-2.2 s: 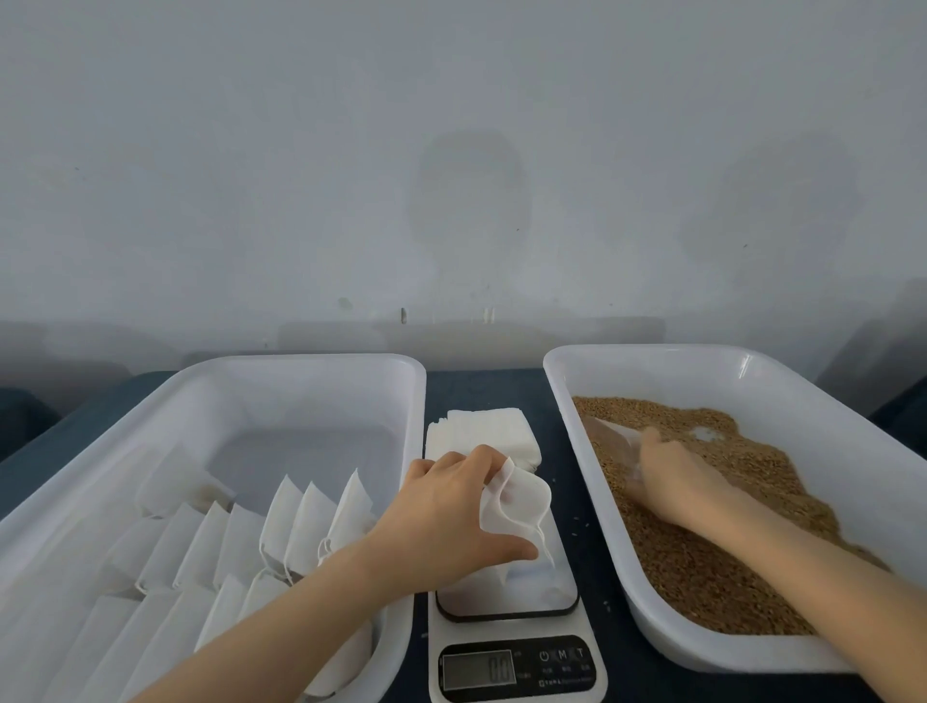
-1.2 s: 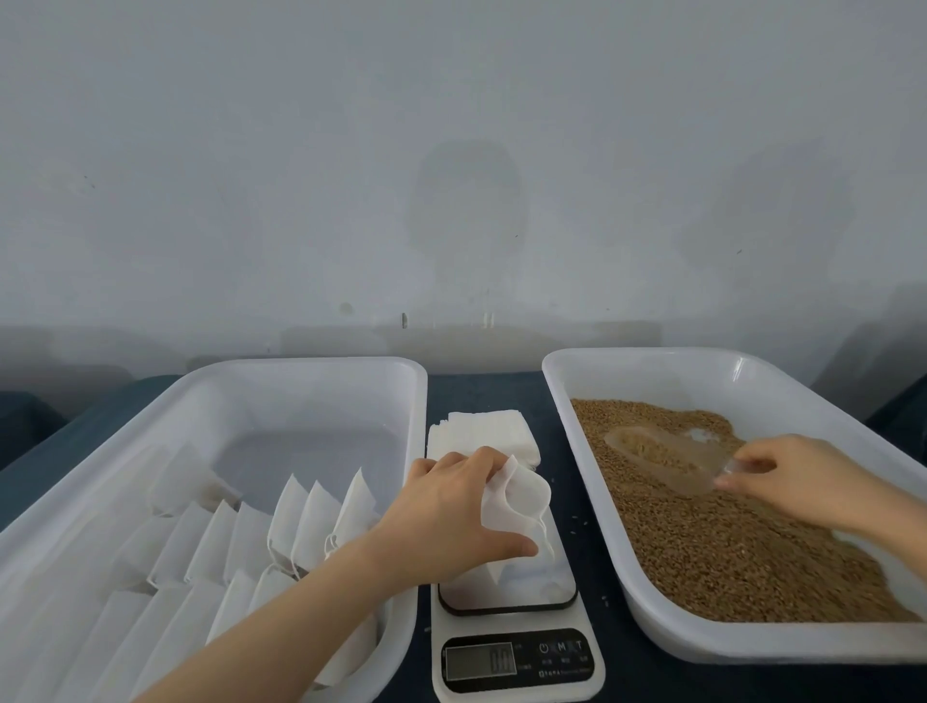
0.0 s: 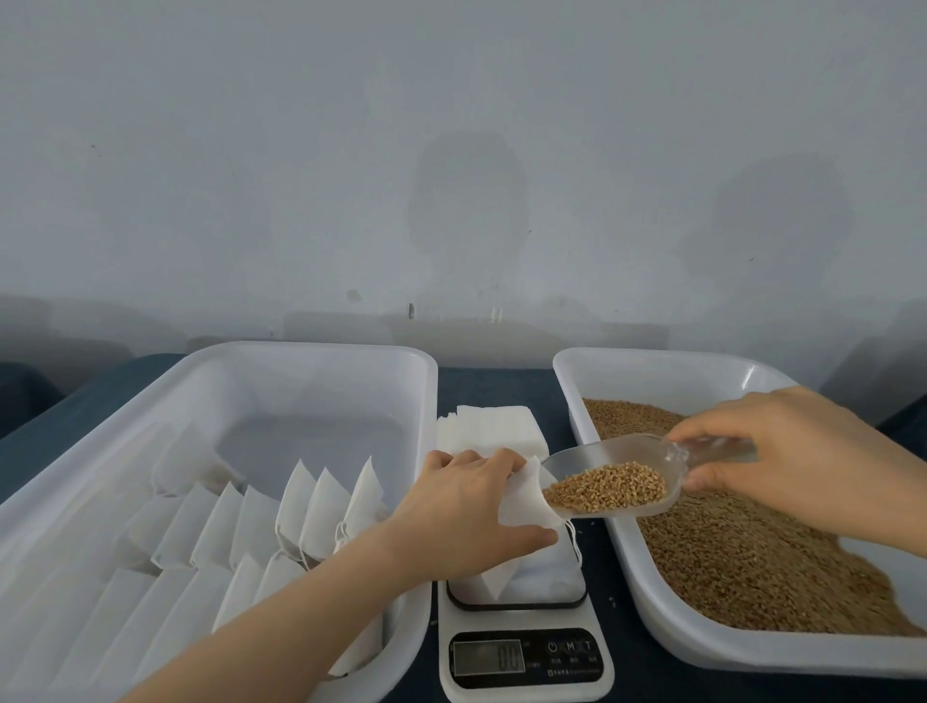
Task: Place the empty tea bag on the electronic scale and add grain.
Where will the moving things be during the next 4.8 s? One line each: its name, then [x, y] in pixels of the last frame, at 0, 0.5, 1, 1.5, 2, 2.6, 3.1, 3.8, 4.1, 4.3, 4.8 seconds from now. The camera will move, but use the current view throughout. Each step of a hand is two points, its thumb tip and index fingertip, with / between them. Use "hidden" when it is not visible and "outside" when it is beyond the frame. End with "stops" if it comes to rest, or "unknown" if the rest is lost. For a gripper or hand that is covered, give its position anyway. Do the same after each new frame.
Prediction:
clear plastic scoop: [655, 468] [638, 464] [623, 450] [598, 445] [689, 418] [669, 470] [661, 472] [687, 442] [678, 443] [654, 456] [619, 442]
left hand: [556, 523]/[529, 457] [562, 528]/[532, 459] [564, 529]/[534, 467] [553, 520]/[517, 475] [552, 519]/[524, 474] [550, 519]/[520, 484] [552, 519]/[519, 483] [550, 514]/[520, 479] [552, 514]/[522, 473] stops
right hand: [667, 489]/[648, 448] [641, 470]/[618, 438] [612, 444]/[604, 418] [683, 429]/[665, 436] [694, 424]/[732, 427] [684, 474]/[689, 460] [665, 477]/[682, 481] [681, 467]/[713, 458] [694, 476]/[686, 434] [680, 485]/[662, 440] [615, 446]/[597, 401]

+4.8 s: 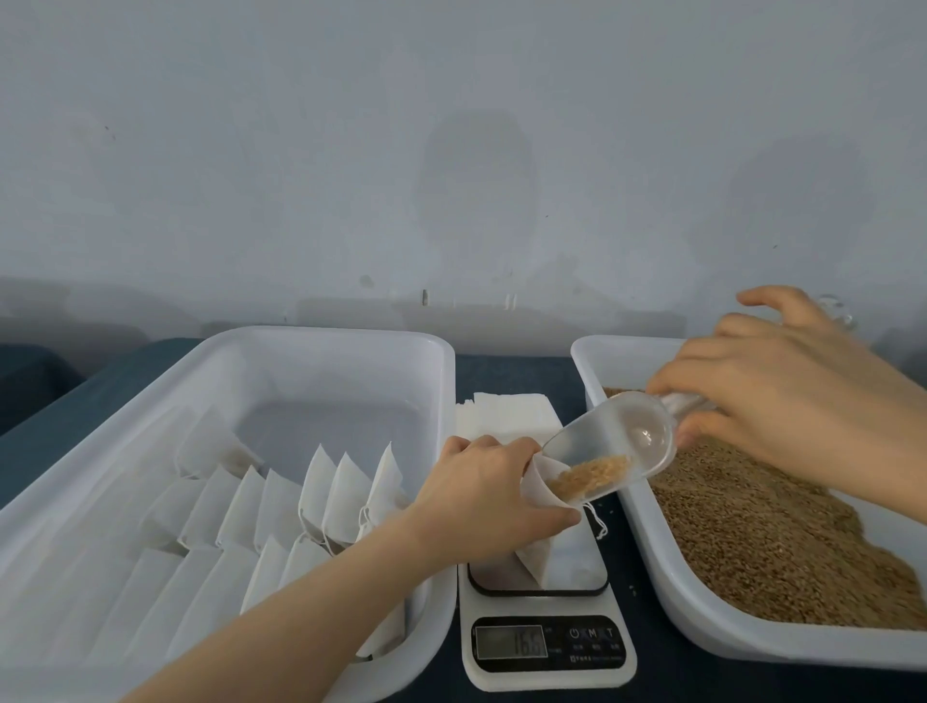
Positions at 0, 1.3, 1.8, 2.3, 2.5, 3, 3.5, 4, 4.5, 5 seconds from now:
clear plastic scoop: [646, 431] [655, 450] [696, 474] stops
left hand: [580, 500]/[546, 458] [574, 496]/[542, 461] [568, 514]/[545, 469] [546, 514]/[533, 468] [543, 487]/[513, 472] [526, 458]/[500, 460] [529, 482]/[527, 489] [531, 495]/[529, 490] stops
right hand: [645, 435]/[625, 388] [638, 460]/[636, 441] [559, 496]/[556, 497] [567, 469]/[553, 451] [581, 462]/[555, 456] [548, 484]/[555, 484] [554, 481]/[551, 484] stops

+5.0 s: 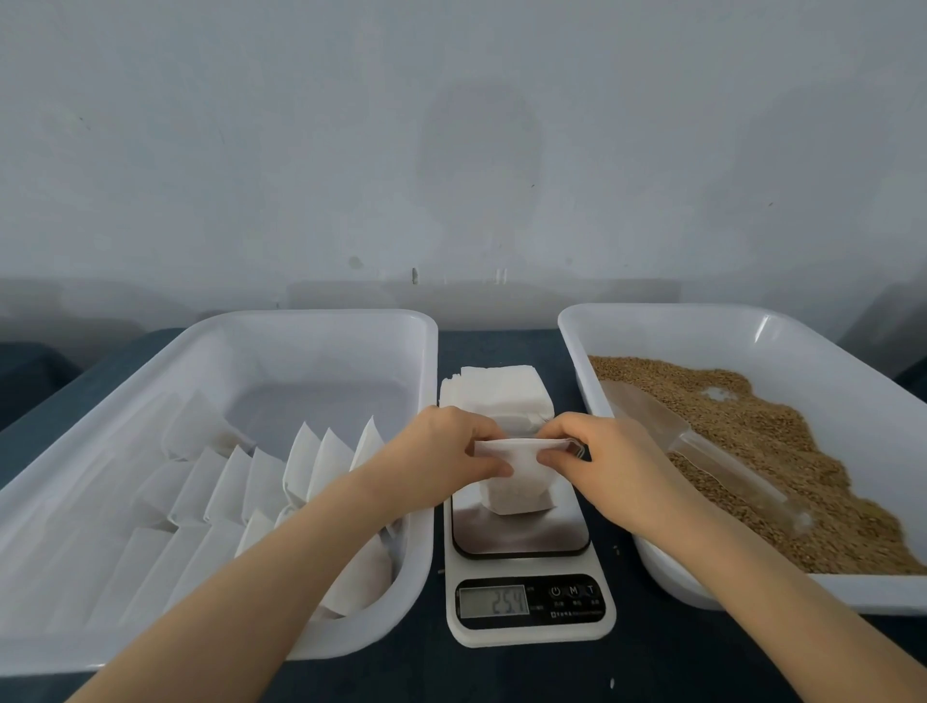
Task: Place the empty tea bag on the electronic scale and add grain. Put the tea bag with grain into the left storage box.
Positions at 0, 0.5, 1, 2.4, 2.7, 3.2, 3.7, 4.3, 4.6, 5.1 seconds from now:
white drawstring tea bag: [517, 478] [517, 477] [520, 461] [234, 424] stops
white drawstring tea bag: hidden hidden hidden hidden hidden hidden [528, 390] [499, 392] [527, 447] [542, 459]
left hand: [512, 459]/[510, 452] [511, 460]/[509, 455] [502, 445]/[480, 465] [219, 418]/[206, 405] [314, 336]/[302, 304] [517, 399]/[509, 366] [495, 399]/[490, 401] [505, 397]/[511, 393] [539, 449]/[537, 442] [524, 420]/[534, 439]
right hand: [537, 450]/[530, 447] [537, 448]/[533, 445] [540, 426]/[530, 429] [564, 400]/[551, 401] [568, 395]/[560, 398] [572, 393]/[559, 399] [564, 398]/[552, 402] [573, 370]/[566, 353] [547, 395]/[541, 383] [544, 402]/[535, 403]

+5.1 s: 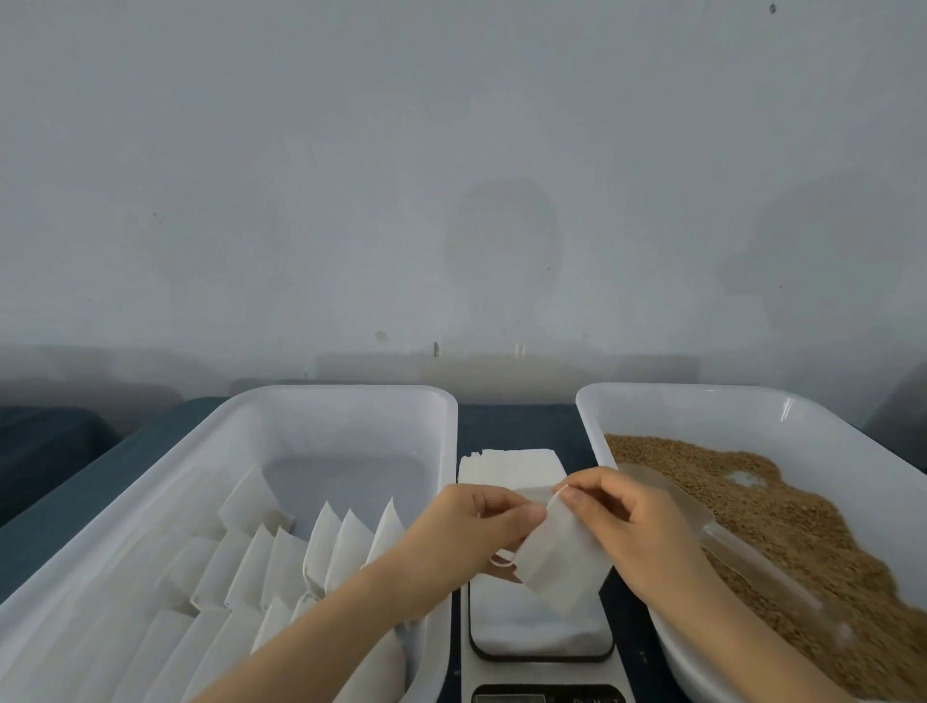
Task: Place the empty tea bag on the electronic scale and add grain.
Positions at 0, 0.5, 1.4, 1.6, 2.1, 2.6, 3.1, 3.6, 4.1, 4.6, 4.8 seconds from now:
clear plastic scoop: [705, 528] [705, 528] [705, 528] [705, 528] [705, 528] [705, 528] [705, 528] [705, 528] [689, 521] [725, 492] [741, 504]
white drawstring tea bag: [561, 554] [556, 537] [539, 537] [542, 525] [547, 506] [549, 482] [541, 486] [537, 522] [532, 533] [533, 539] [533, 541]
left hand: [543, 512]/[553, 532] [556, 527]/[540, 538] [556, 523]/[542, 538] [535, 504]/[526, 522] [566, 535]/[548, 547] [493, 465]/[505, 487] [553, 519]/[509, 415] [561, 545]/[542, 485] [554, 551]/[527, 498] stops
right hand: [562, 492]/[553, 494] [561, 488]/[564, 473] [542, 513]/[534, 520] [552, 511]/[553, 506] [550, 520]/[548, 543] [571, 488]/[556, 485] [558, 484]/[558, 511] [558, 512]/[540, 514] [683, 515]/[730, 555] [739, 506]/[762, 506] [771, 528]/[778, 492]

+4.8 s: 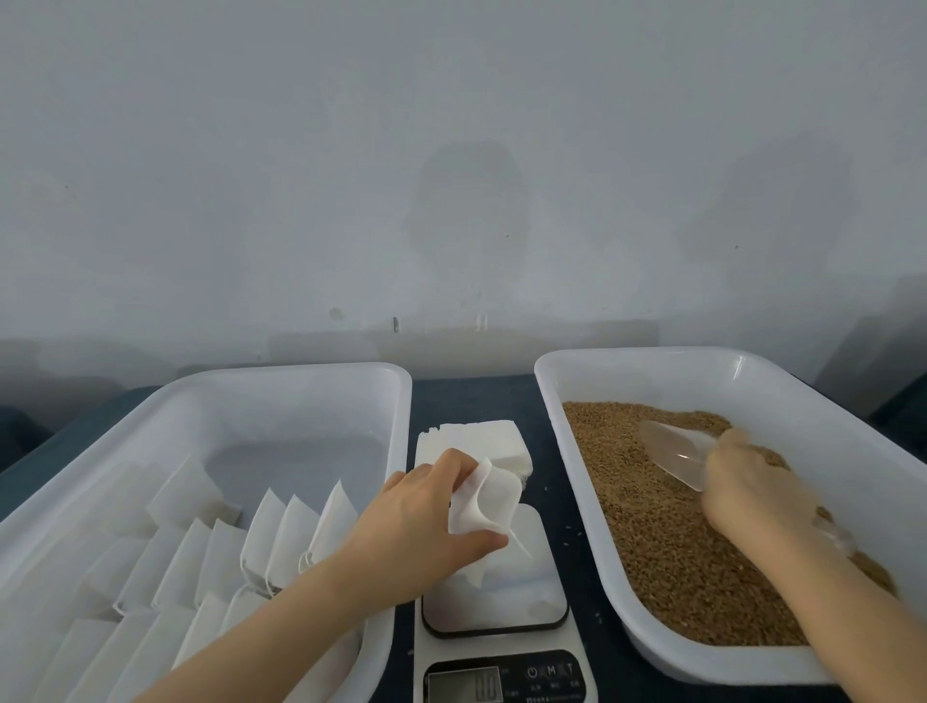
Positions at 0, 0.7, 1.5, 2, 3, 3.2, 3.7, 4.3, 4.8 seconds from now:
clear plastic scoop: [692, 462] [656, 458] [655, 425] [614, 479] [593, 477] [590, 467] [553, 451] [654, 430] [633, 463]
white drawstring tea bag: [484, 515] [484, 514] [487, 523] [484, 527] [487, 537] [501, 529] stops
left hand: [508, 529]/[480, 475] [508, 528]/[484, 473] [510, 531]/[492, 469] [514, 534]/[493, 469] [532, 557]/[510, 477] [545, 549]/[519, 471] [528, 522]/[499, 466] stops
right hand: [721, 484]/[728, 449] [644, 465]/[677, 477] [685, 442]/[669, 419] [635, 478]/[612, 458] [583, 454]/[583, 441] [593, 440]/[582, 422] [639, 450]/[616, 455] [663, 441]/[685, 428] [654, 472]/[654, 456]

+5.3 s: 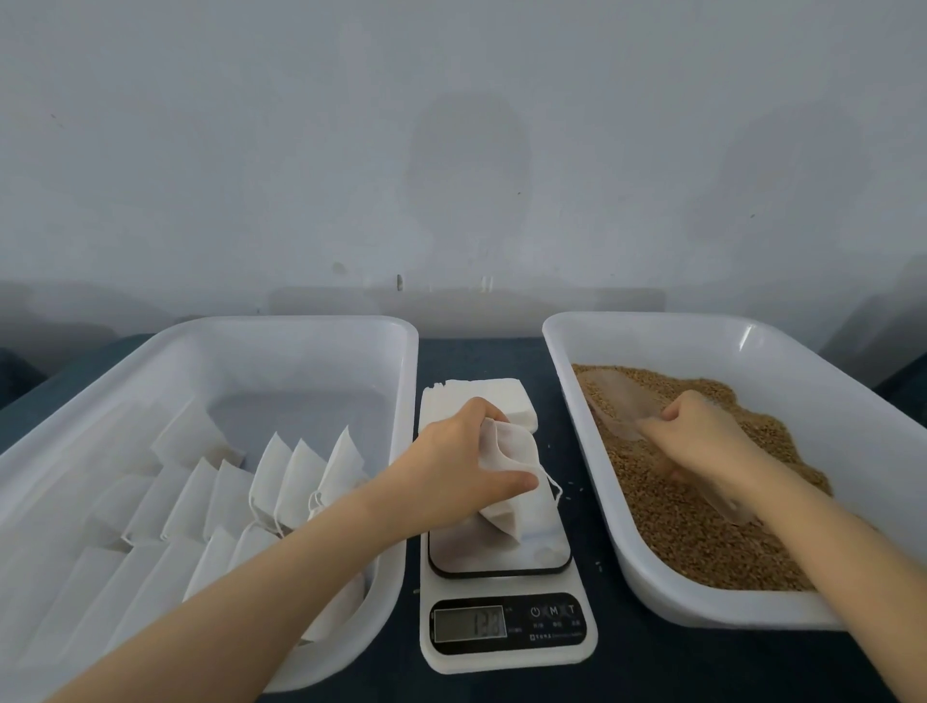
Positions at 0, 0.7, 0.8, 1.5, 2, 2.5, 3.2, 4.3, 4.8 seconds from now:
clear plastic scoop: [640, 415] [669, 373] [673, 365] [623, 394] [583, 380] [623, 303] [651, 403] [646, 412] [631, 435]
right hand: [635, 423]/[652, 440] [673, 386]/[691, 378] [682, 382]/[689, 358] [634, 394]/[617, 361] [635, 365]/[610, 349] [656, 305]/[662, 283] [656, 411]/[677, 418] [656, 418]/[675, 423] [610, 400]/[603, 375]

